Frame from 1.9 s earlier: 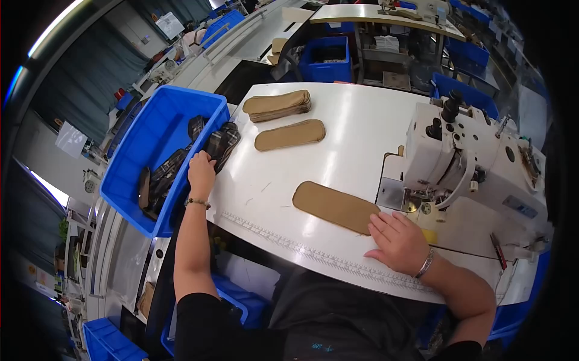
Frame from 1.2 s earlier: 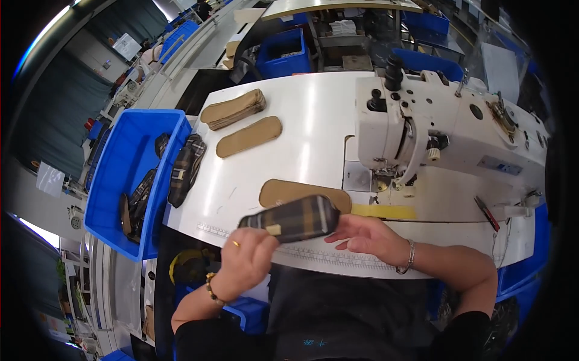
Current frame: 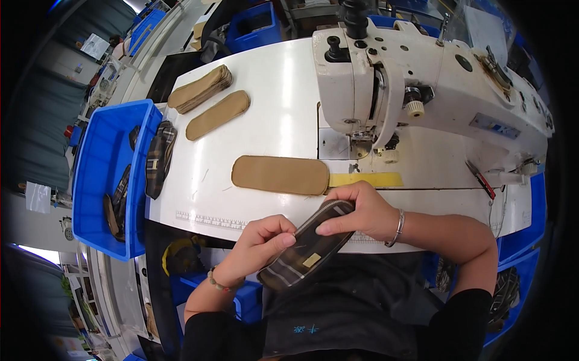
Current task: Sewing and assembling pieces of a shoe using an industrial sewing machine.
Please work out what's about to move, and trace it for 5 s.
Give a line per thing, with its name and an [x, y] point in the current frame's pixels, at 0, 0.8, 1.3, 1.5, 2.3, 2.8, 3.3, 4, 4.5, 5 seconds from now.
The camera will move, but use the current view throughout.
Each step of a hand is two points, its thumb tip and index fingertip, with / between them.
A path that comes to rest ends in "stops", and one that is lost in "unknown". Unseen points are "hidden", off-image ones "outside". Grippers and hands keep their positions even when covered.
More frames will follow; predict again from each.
dark plaid fabric shoe upper: [308, 246] [315, 241] [316, 243] [313, 248] [320, 257] [322, 254] [303, 266] [295, 263] [295, 189] [299, 177]
tan oval fabric sole piece: [280, 174] [280, 174] [280, 174] [280, 174] [280, 174] [280, 174] [280, 174] [280, 174] [247, 157] [328, 181]
left hand: [293, 241]/[294, 241] [244, 221]/[279, 231] [301, 231]/[303, 224] [295, 226]/[309, 226] [324, 248]/[325, 242] [325, 247]/[329, 239] [280, 237]/[296, 242] [283, 248]/[285, 245] [329, 163]/[325, 161] [333, 148]/[327, 145]
right hand: [320, 234]/[316, 221] [322, 265]/[320, 249] [318, 227]/[326, 231] [320, 217]/[325, 226] [318, 227]/[325, 236] [319, 219]/[327, 226] [313, 253]/[320, 258] [312, 259]/[319, 252] [325, 218]/[326, 197] [337, 195]/[341, 180]

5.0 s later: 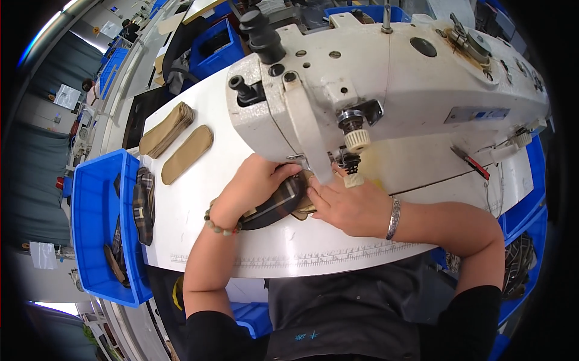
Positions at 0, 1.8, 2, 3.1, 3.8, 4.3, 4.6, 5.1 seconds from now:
dark plaid fabric shoe upper: [276, 204] [295, 206] [296, 206] [287, 202] [286, 183] [288, 183] [243, 182] [242, 180]
tan oval fabric sole piece: [305, 203] [229, 208] [230, 208] [232, 192] [237, 168] [233, 171] [235, 171] [238, 165]
left hand: [304, 168]/[299, 165] [308, 177]/[305, 168] [307, 177]/[305, 170] [309, 164]/[307, 146] [313, 149]/[313, 128] [312, 143]/[313, 122] [310, 189]/[316, 172] [308, 176]/[310, 170]
right hand: [319, 213]/[320, 198] [339, 207]/[330, 194] [341, 206]/[330, 193] [340, 206]/[346, 205] [348, 187]/[333, 172] [338, 187]/[328, 172] [333, 179]/[331, 174] [337, 181]/[341, 177]

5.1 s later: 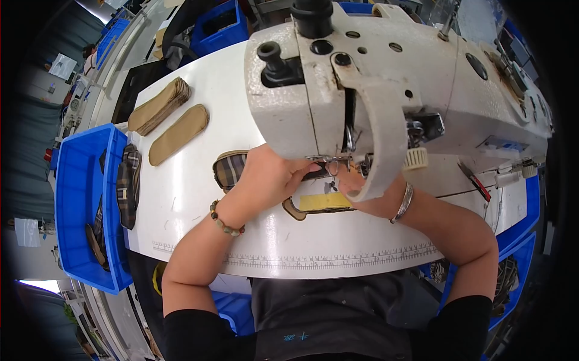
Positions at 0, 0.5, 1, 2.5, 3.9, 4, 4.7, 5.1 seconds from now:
dark plaid fabric shoe upper: [233, 170] [231, 166] [233, 167] [278, 220] [295, 225] [296, 224] [299, 221] [302, 220]
tan oval fabric sole piece: [231, 153] [230, 151] [230, 150] hidden [271, 235] stops
left hand: [306, 173]/[309, 166] [311, 179]/[313, 165] [313, 173]/[317, 158] [312, 167]/[311, 150] [316, 164]/[309, 141] [318, 165]/[308, 140] [311, 164]/[312, 146] [314, 164]/[315, 147]
right hand: [336, 181]/[341, 177] [337, 187]/[331, 178] [338, 187]/[332, 176] [336, 193]/[329, 183] [331, 198]/[328, 189] [332, 198]/[327, 187] [340, 197]/[325, 179] [336, 192]/[327, 176]

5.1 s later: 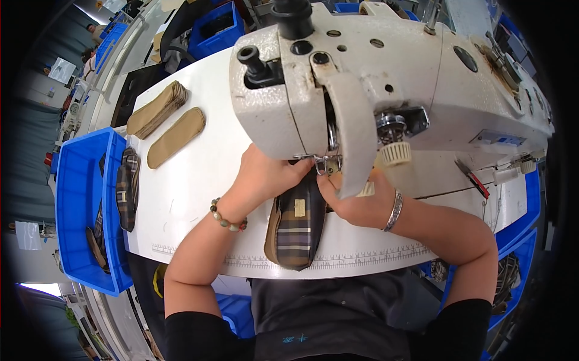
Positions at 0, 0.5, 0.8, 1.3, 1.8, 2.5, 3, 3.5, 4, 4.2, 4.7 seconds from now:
dark plaid fabric shoe upper: [298, 221] [301, 221] [301, 219] [287, 227] [305, 237] [302, 224] [307, 216] [308, 213] [312, 217] [305, 211] [310, 176]
tan oval fabric sole piece: [271, 235] [274, 235] [277, 234] [307, 247] hidden hidden hidden hidden hidden hidden hidden
left hand: [308, 165]/[309, 147] [306, 164]/[307, 148] [303, 163]/[303, 145] [301, 155]/[293, 154] [293, 206]/[311, 186] [295, 239]/[314, 195] [295, 233]/[314, 199] [301, 238]/[318, 203] [301, 213]/[320, 185] [299, 204]/[314, 180] [299, 212]/[315, 198]
right hand: [332, 193]/[321, 177] [334, 191]/[322, 176] [327, 186]/[320, 179] [319, 240]/[320, 221] [327, 233]/[331, 222] [326, 220]/[330, 214] [324, 243]/[336, 238] [326, 250]/[339, 247] [329, 233]/[335, 225] [329, 225]/[335, 219] [329, 237]/[330, 220]

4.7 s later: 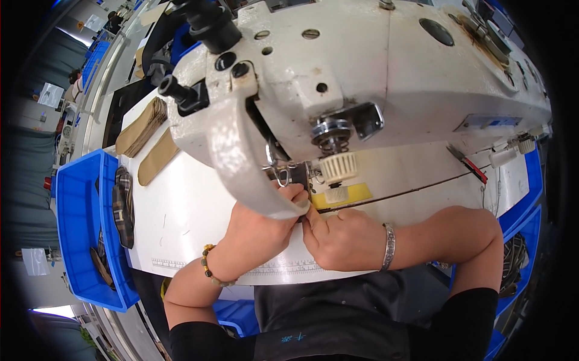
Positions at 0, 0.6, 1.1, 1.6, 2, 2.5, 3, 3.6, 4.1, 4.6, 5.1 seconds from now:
dark plaid fabric shoe upper: [295, 179] [302, 191] [296, 184] [294, 178] [295, 182] [297, 183] [289, 181] [296, 183] [292, 184] [299, 182] [291, 183]
left hand: [288, 217]/[302, 201] [286, 200]/[300, 180] [276, 186]/[287, 173] [275, 181]/[285, 167] [280, 179]/[287, 172] [283, 180]/[288, 170] [288, 187]/[285, 176] [291, 183]/[295, 172] [276, 190]/[282, 174] [283, 180]/[286, 175] [294, 195]/[291, 175]
right hand: [320, 239]/[319, 221] [321, 218]/[314, 203] [310, 184]/[314, 175] [305, 179]/[311, 177] [312, 177]/[316, 177] [316, 182]/[315, 182] [310, 180]/[316, 182] [309, 182]/[317, 181] [306, 186]/[316, 176] [309, 179]/[313, 174] [310, 182]/[317, 178]

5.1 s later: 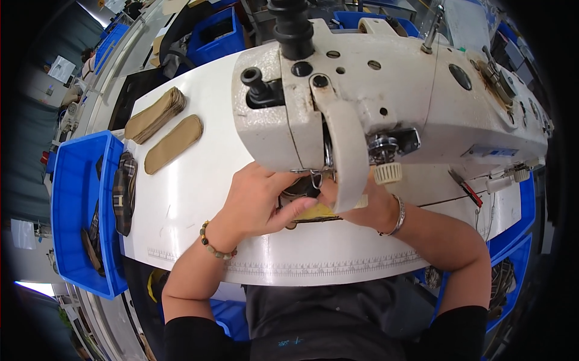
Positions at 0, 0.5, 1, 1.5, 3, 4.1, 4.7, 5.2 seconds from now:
left hand: [304, 200]/[304, 181] [299, 198]/[306, 183] [295, 192]/[296, 185] [298, 197]/[306, 182] [302, 186]/[302, 164] [306, 173]/[304, 150] [300, 174]/[302, 156] [300, 179]/[304, 157]
right hand: [319, 189]/[325, 186] [329, 214]/[325, 207] [326, 225]/[327, 221] [328, 224]/[311, 202] [330, 206]/[331, 202] [325, 195]/[334, 194] [330, 199]/[323, 190] [330, 196]/[327, 190]

